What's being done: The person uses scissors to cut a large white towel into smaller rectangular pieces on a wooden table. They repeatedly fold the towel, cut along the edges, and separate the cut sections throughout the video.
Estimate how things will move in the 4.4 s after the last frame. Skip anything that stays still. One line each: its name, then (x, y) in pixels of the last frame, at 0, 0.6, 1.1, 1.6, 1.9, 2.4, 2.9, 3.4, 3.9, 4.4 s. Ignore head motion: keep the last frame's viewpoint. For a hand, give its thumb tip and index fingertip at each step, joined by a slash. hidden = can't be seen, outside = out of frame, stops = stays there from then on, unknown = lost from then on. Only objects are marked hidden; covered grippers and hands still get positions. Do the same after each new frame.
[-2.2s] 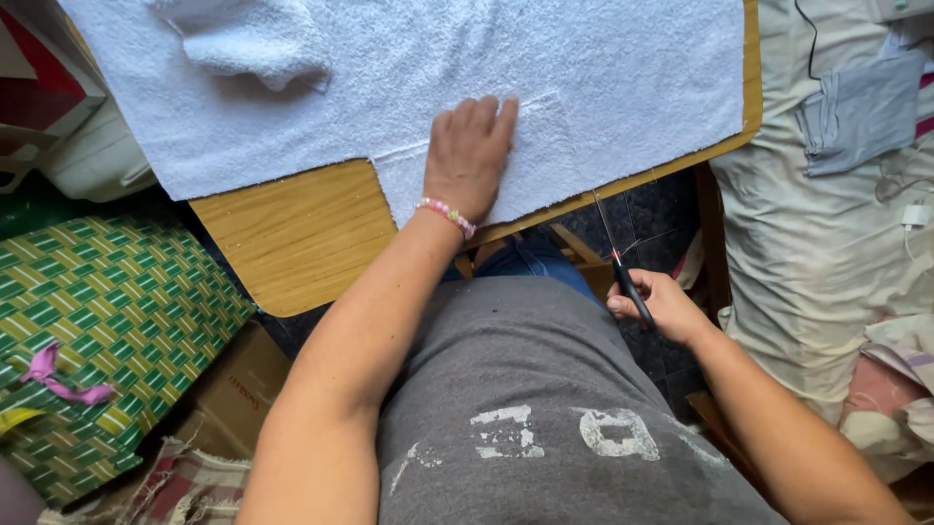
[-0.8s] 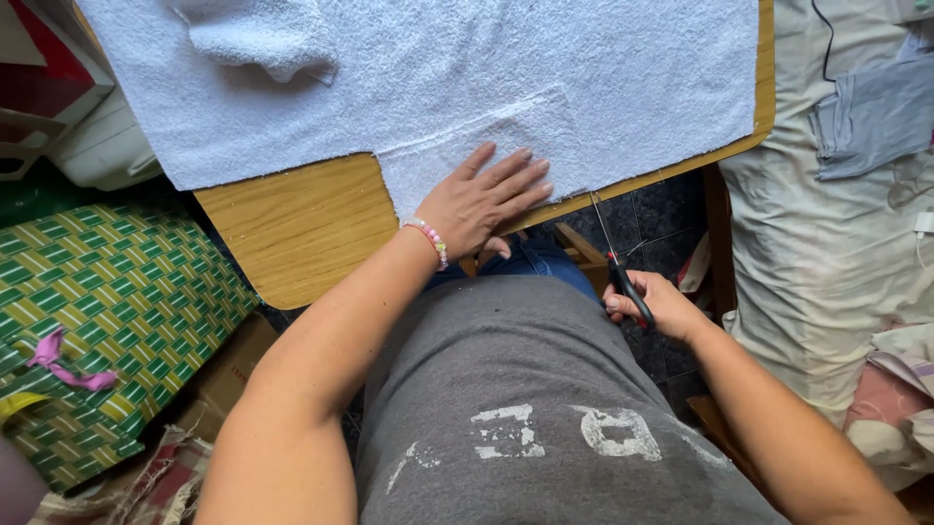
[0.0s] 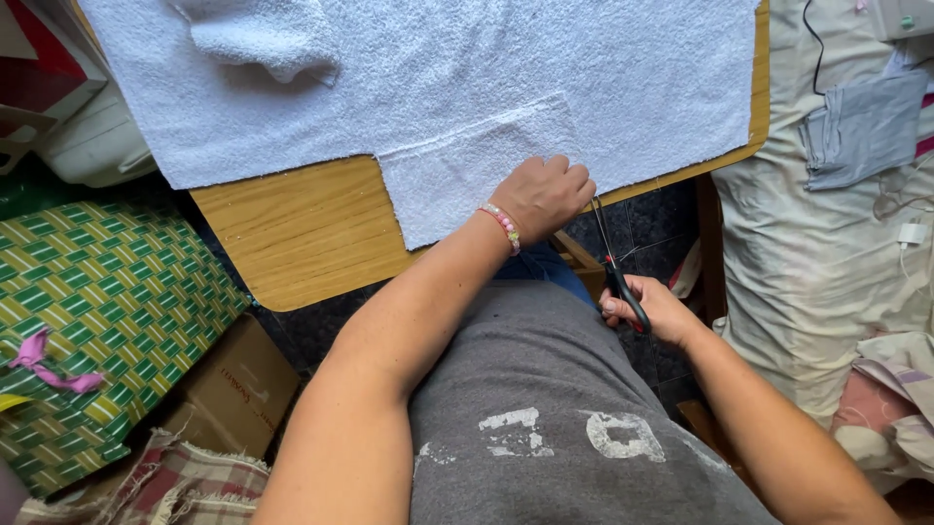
black and red scissors: (611, 267) (600, 245) (593, 233) (593, 232) (592, 227) (592, 226) (594, 212) (592, 200) (590, 187) (591, 180)
left hand: (580, 187)/(574, 194) (579, 203)/(572, 191) (544, 261)/(577, 172) (549, 251)/(578, 193) stops
right hand: (595, 303)/(604, 306) (580, 279)/(589, 281) (569, 268)/(574, 269) (567, 266)/(574, 265) (569, 263)/(576, 268) (573, 262)/(582, 271) (572, 248)/(585, 263) (570, 234)/(584, 253) (570, 222)/(587, 247) (571, 215)/(588, 242)

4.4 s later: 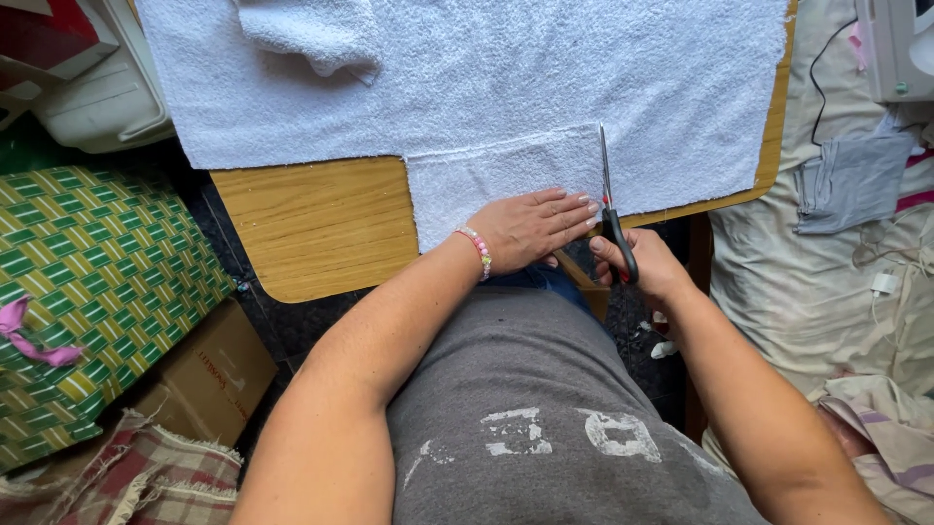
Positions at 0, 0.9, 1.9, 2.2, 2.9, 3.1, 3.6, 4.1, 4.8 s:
black and red scissors: (609, 206) (608, 189) (612, 177) (647, 168) (622, 176) (609, 173) (606, 171) (639, 151) (640, 120)
left hand: (561, 267)/(595, 221) (559, 265)/(595, 222) (558, 260)/(595, 220) (555, 263)/(593, 223) (583, 246)/(590, 159) stops
right hand: (586, 237)/(598, 265) (587, 221)/(601, 249) (588, 209)/(602, 235) (650, 214)/(677, 216) (620, 214)/(628, 238) (597, 211)/(609, 238) (591, 209)/(610, 234) (653, 200)/(678, 189) (682, 156)/(702, 132)

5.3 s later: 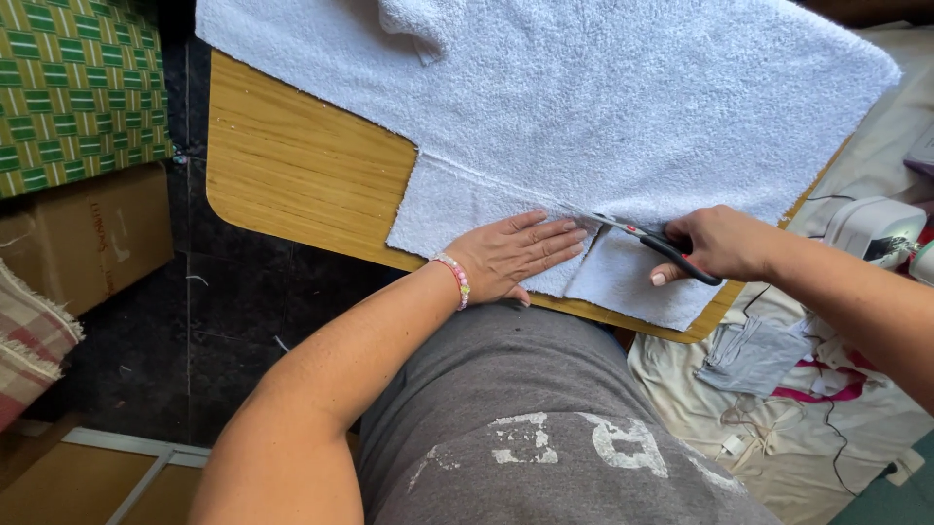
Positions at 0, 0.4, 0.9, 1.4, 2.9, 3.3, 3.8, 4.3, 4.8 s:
black and red scissors: (633, 230) (624, 226) (612, 221) (600, 215) (569, 208) (552, 203) (538, 196) (523, 190) (507, 183)
left hand: (536, 311)/(579, 248) (536, 313)/(579, 247) (536, 312)/(579, 247) (527, 308)/(578, 248) (436, 287)/(494, 227) (435, 289)/(493, 226) stops
right hand: (650, 283)/(688, 263) (638, 275)/(679, 265) (625, 268)/(663, 259) (611, 267)/(654, 254) (579, 261)/(620, 248) (561, 257)/(604, 246) (548, 251)/(590, 237) (533, 245)/(576, 232) (515, 238)/(560, 226)

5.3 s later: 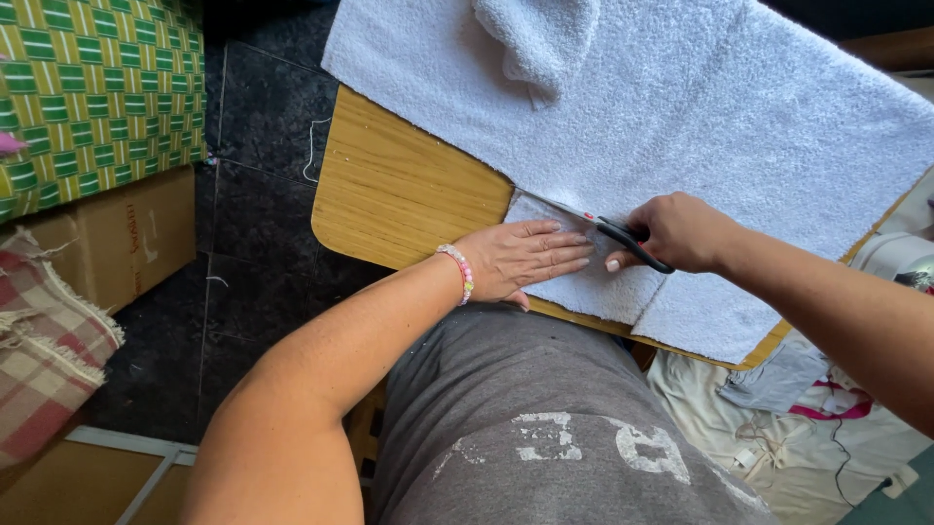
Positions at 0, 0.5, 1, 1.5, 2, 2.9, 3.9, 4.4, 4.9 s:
black and red scissors: (591, 219) (577, 211) (567, 206) (761, 213) (721, 258) (583, 166) (852, 295) (737, 366) (699, 367)
large white towel: (664, 131) (664, 131) (664, 131) (664, 131) (664, 131) (613, 111) (684, 143) (676, 156) (647, 150)
rectangular white towel piece: (579, 258) (579, 258) (579, 258) (491, 253) (483, 246) (321, 174) (690, 291) (729, 167) (729, 167)
left hand: (525, 318)/(584, 262) (528, 321)/(585, 260) (532, 323)/(590, 259) (441, 309)/(494, 252) (416, 206)/(413, 196) (371, 136)/(375, 64) (739, 263)/(755, 237) (666, 301)/(705, 303) (631, 329)/(622, 323)
right hand: (601, 271)/(644, 260) (585, 263)/(629, 250) (576, 256)/(619, 247) (708, 239)/(754, 229) (677, 266)/(733, 263) (557, 183)/(637, 144) (788, 298)/(822, 284) (729, 360)/(754, 346) (699, 365)/(727, 353)

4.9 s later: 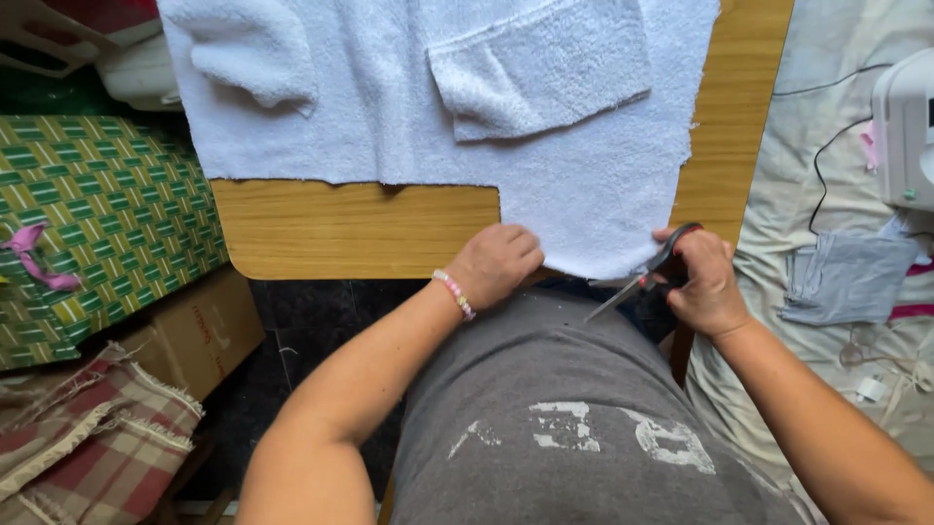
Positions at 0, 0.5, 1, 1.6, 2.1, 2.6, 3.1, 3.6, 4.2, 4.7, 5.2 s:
black and red scissors: (644, 279) (722, 134) (722, 93) (714, 86) (719, 83) (736, 73) (730, 73) (710, 94) (778, 180) (750, 201) (729, 190)
large white towel: (441, 85) (433, 90) (433, 86) (432, 82) (418, 68) (413, 57) (414, 57) (410, 67) (425, 71) stops
rectangular white towel piece: (540, 67) (540, 67) (540, 67) (540, 67) (539, 57) (539, 56) (519, 51) stops
left hand: (541, 260)/(534, 258) (551, 139)/(549, 144) (527, 100)/(535, 115) (524, 86)/(530, 106) (484, 58)/(464, 16) (482, 64)/(470, 42) (450, 48)/(441, 29) (530, 238)/(583, 185) (621, 259)/(680, 177) (623, 252)/(684, 176) (618, 248)/(686, 175)
right hand: (648, 277)/(662, 252) (674, 174)/(691, 167) (673, 134)/(694, 128) (661, 140)/(692, 130) (662, 156)/(697, 118) (681, 129)/(703, 121) (684, 131)/(703, 121) (669, 146)/(710, 143) (785, 225)/(835, 194) (802, 225)/(819, 196) (778, 207)/(800, 167)

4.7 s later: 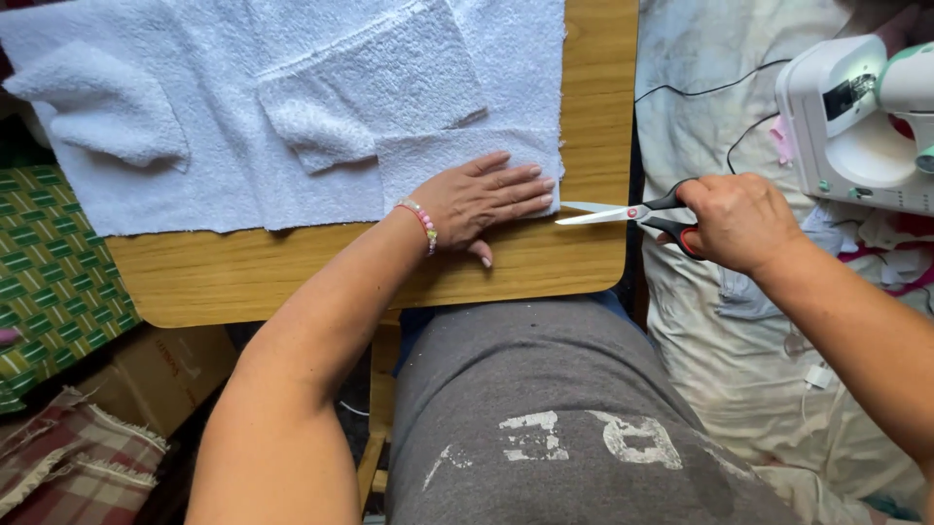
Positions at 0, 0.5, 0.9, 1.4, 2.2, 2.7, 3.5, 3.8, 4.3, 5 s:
black and red scissors: (635, 213) (611, 204) (590, 207) (594, 210) (571, 214) (554, 220) (529, 223) (541, 225) (511, 224) (495, 224)
left hand: (495, 279)/(548, 200) (484, 276)/(547, 198) (482, 276)/(546, 196) (482, 276)/(547, 195) (479, 277)/(546, 195) (432, 276)/(506, 204) (426, 278)/(503, 202) (425, 278)/(502, 203) (389, 279)/(465, 204) (385, 281)/(463, 203)
right hand: (684, 234)/(695, 205) (658, 218)/(670, 179) (650, 214)/(646, 181) (661, 200)/(662, 198) (635, 217)/(637, 210) (581, 246)/(605, 201) (567, 242)/(577, 202) (593, 235)/(598, 223) (557, 251)/(562, 206) (541, 249)/(543, 207)

